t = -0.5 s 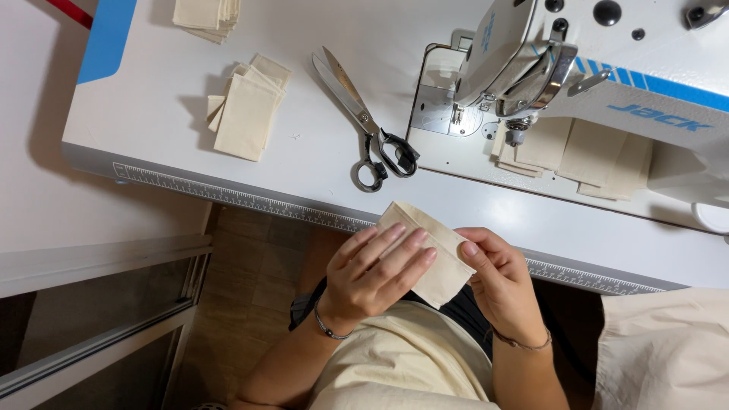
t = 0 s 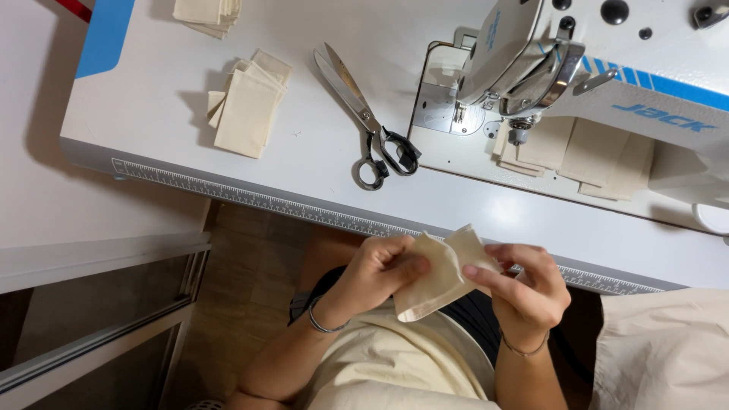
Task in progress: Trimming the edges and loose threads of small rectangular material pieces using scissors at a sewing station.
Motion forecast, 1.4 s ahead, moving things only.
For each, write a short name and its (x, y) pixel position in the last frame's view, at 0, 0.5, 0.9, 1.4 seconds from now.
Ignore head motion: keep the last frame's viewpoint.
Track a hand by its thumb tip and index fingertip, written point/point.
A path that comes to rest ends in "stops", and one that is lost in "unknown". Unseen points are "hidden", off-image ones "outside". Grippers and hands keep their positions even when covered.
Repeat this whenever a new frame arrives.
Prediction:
left hand: (425, 264)/(423, 275) (447, 270)/(432, 270) (451, 265)/(429, 260) (447, 253)/(441, 253)
right hand: (484, 260)/(471, 268) (474, 278)/(484, 281) (476, 269)/(487, 270) (478, 274)/(509, 249)

